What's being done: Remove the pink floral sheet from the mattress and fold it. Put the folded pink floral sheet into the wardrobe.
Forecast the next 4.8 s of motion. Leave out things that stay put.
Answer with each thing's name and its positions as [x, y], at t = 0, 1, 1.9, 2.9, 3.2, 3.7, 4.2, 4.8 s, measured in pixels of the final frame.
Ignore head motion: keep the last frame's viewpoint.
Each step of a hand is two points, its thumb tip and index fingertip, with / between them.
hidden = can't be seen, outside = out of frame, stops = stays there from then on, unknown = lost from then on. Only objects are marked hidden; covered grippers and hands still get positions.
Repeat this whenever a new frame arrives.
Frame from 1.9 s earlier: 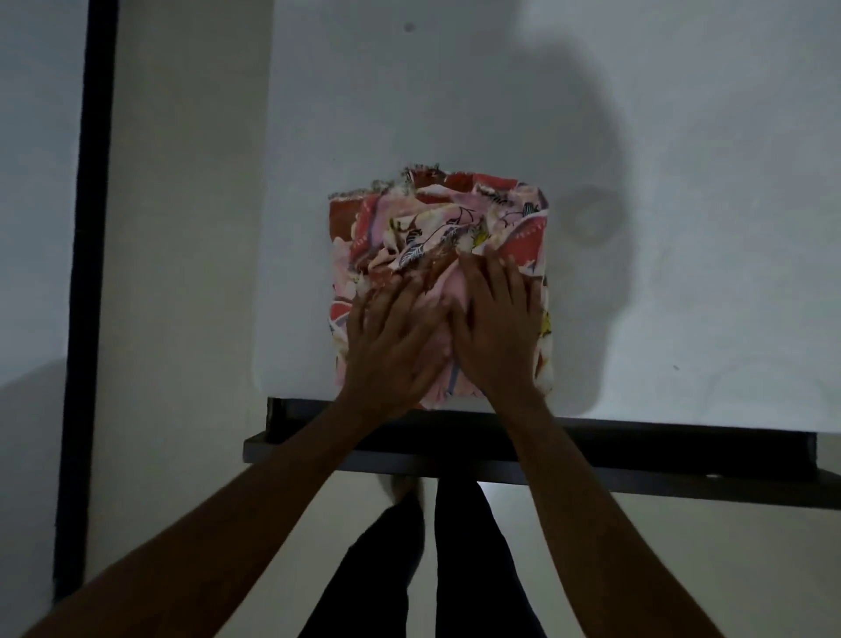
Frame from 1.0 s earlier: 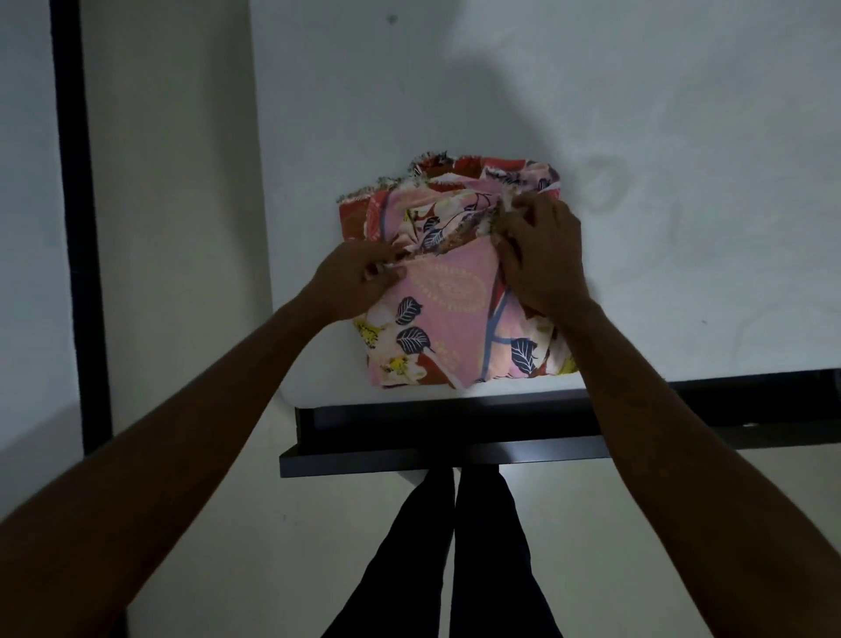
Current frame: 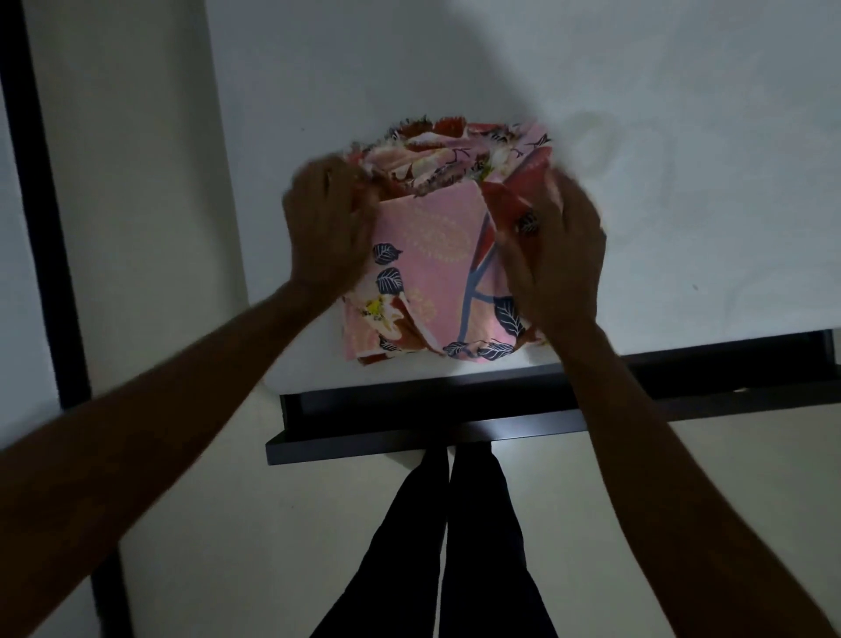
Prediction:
pink floral sheet: [444, 243] [523, 255] hidden hidden hidden hidden hidden hidden
left hand: [366, 196]/[356, 177] [474, 282]/[486, 261] unknown
right hand: [504, 220]/[536, 181] [562, 280]/[542, 250] unknown

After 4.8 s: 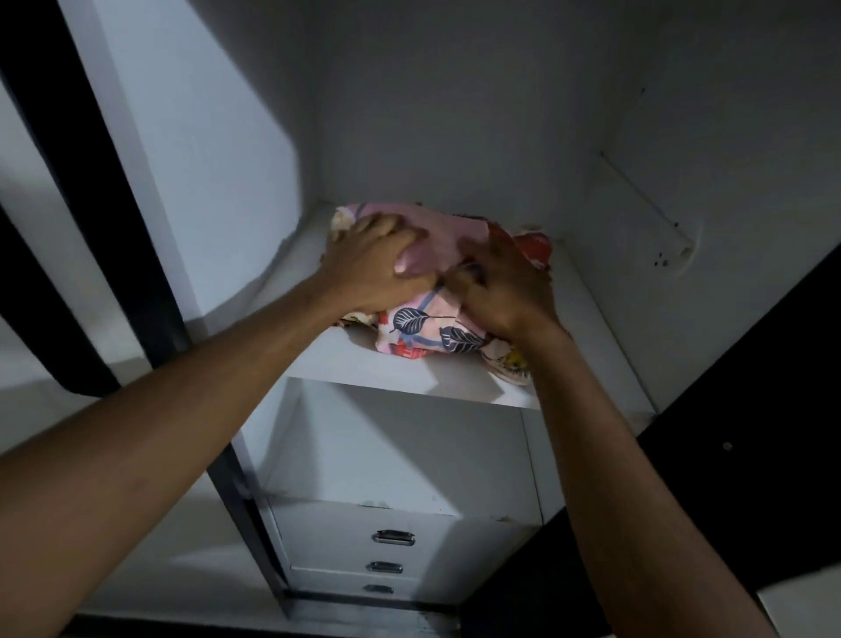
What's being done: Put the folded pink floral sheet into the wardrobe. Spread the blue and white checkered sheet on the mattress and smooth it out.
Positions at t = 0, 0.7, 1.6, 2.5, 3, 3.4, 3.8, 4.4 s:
pink floral sheet: [440, 279] [481, 310] hidden hidden hidden hidden hidden hidden
left hand: [434, 279]/[421, 243] [405, 378]/[404, 358] outside outside unknown
right hand: [444, 262]/[458, 244] [477, 409]/[471, 386] outside unknown

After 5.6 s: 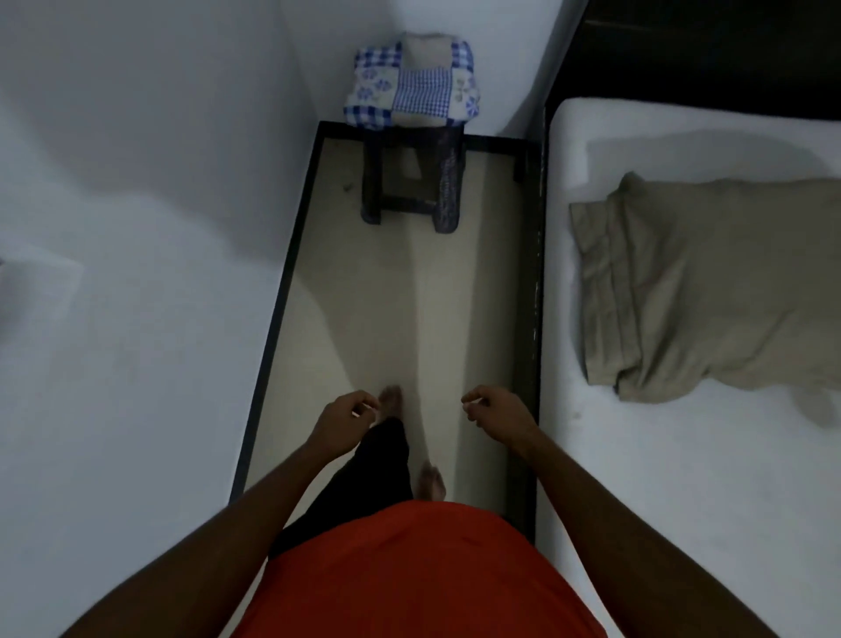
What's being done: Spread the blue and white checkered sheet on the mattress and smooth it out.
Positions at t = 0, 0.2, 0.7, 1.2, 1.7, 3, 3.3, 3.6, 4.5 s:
blue and white checkered sheet: [414, 84] [414, 84] [414, 84] [414, 84] [417, 85] [711, 86] [665, 138] [658, 151] [658, 151]
khaki pillow stack: [723, 283] [723, 283] [723, 283] [723, 283] [723, 283] [723, 283] [723, 283] [713, 296] [787, 327]
left hand: [369, 415]/[380, 414] [380, 323]/[389, 322] [382, 142]/[386, 143] [393, 104]/[374, 83] [392, 106]/[399, 99] outside [698, 151]/[703, 143] [771, 186]/[749, 182] [819, 257]/[808, 260]
right hand: [466, 407]/[462, 406] [470, 311]/[466, 313] [457, 161]/[453, 157] [462, 89]/[472, 86] [439, 110]/[438, 101] [807, 219]/[813, 224] [789, 237]/[803, 245] [817, 267]/outside outside

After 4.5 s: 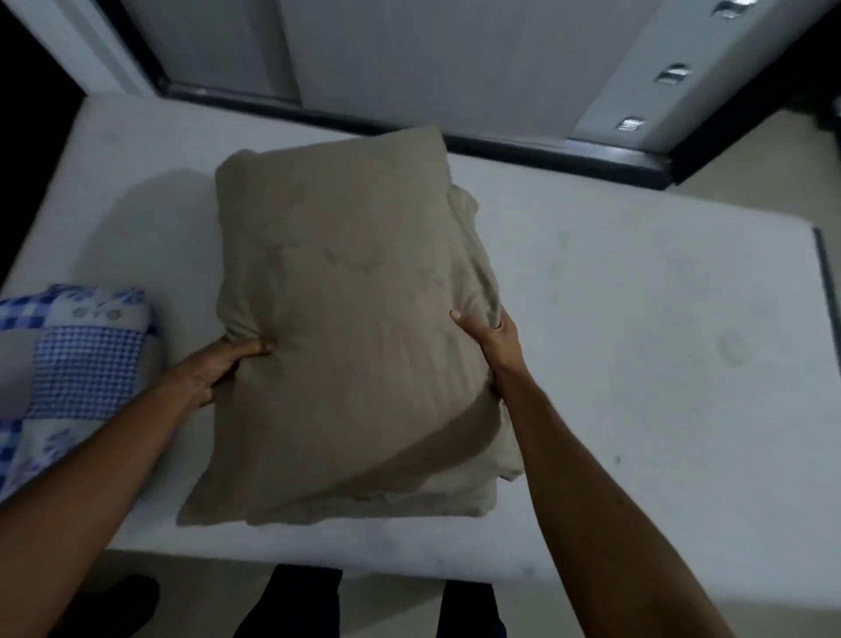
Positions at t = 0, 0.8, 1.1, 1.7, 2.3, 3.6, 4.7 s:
blue and white checkered sheet: [72, 375] [72, 375] [72, 375] [72, 375] [82, 376] [319, 333] [315, 333]
khaki pillow stack: [357, 335] outside outside [537, 459] stops
left hand: [279, 346]/[279, 339] [786, 457]/[744, 409] [705, 449]/[698, 423] [313, 433]/[282, 396] [131, 422]/[107, 389] [252, 317]/[239, 313] [254, 262]/[254, 259]
right hand: [452, 311]/[469, 298] outside [828, 444]/outside [407, 450]/[400, 440] [102, 400]/[117, 387] [299, 372]/[310, 348] [264, 390]/[311, 342]

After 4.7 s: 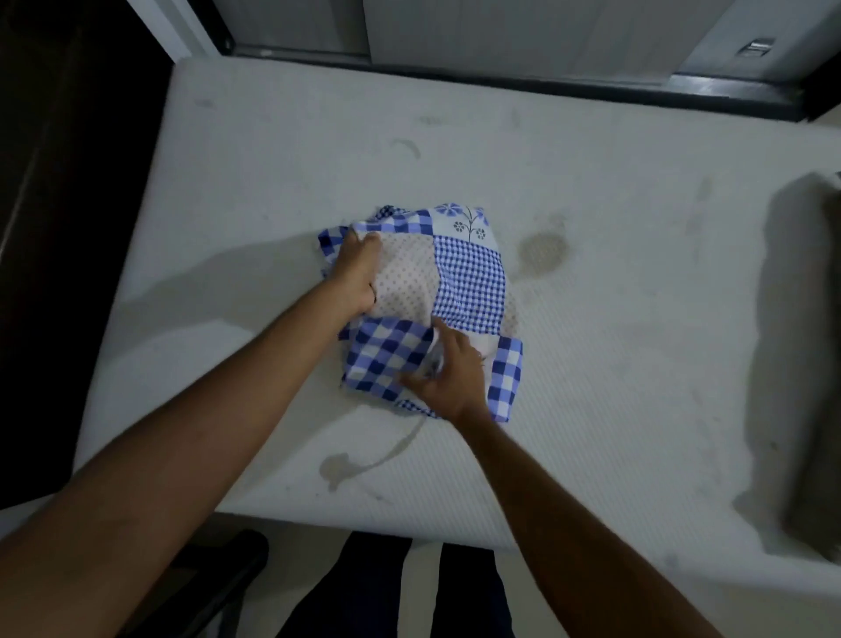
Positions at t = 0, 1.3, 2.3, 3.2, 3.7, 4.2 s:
blue and white checkered sheet: [427, 309] [422, 307] [404, 302] [483, 332] [508, 363] [535, 383]
left hand: [375, 233]/[368, 231] [398, 280]/[397, 284] [450, 371]/[432, 371] [457, 287]/[456, 262] [383, 313]/[393, 276] [474, 423]/[481, 392]
right hand: [396, 371]/[436, 319] [514, 361]/[521, 336] [471, 274]/[464, 266] [528, 301]/[526, 271] [569, 282]/[553, 263] [579, 406]/[588, 348]

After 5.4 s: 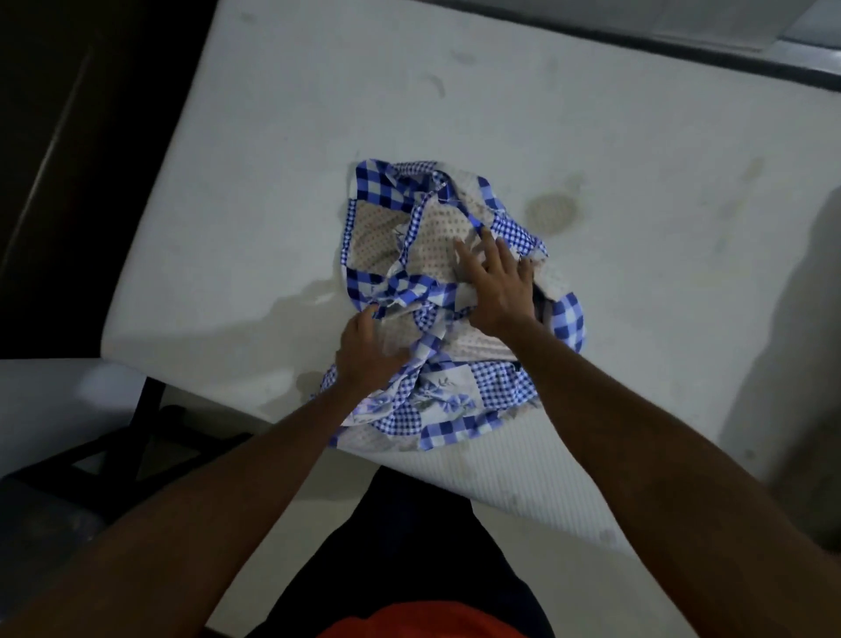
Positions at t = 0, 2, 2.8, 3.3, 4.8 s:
blue and white checkered sheet: [440, 305] [399, 329] [401, 311] [437, 290] [368, 218]
left hand: [415, 347]/[376, 315] [99, 318]/[102, 314] [298, 298]/[301, 283] [404, 233]/[399, 238] [302, 206]/[295, 212]
right hand: [474, 313]/[462, 239] [374, 302]/[377, 292] [416, 246]/[405, 192] [500, 168]/[498, 165] [310, 198]/[316, 201]

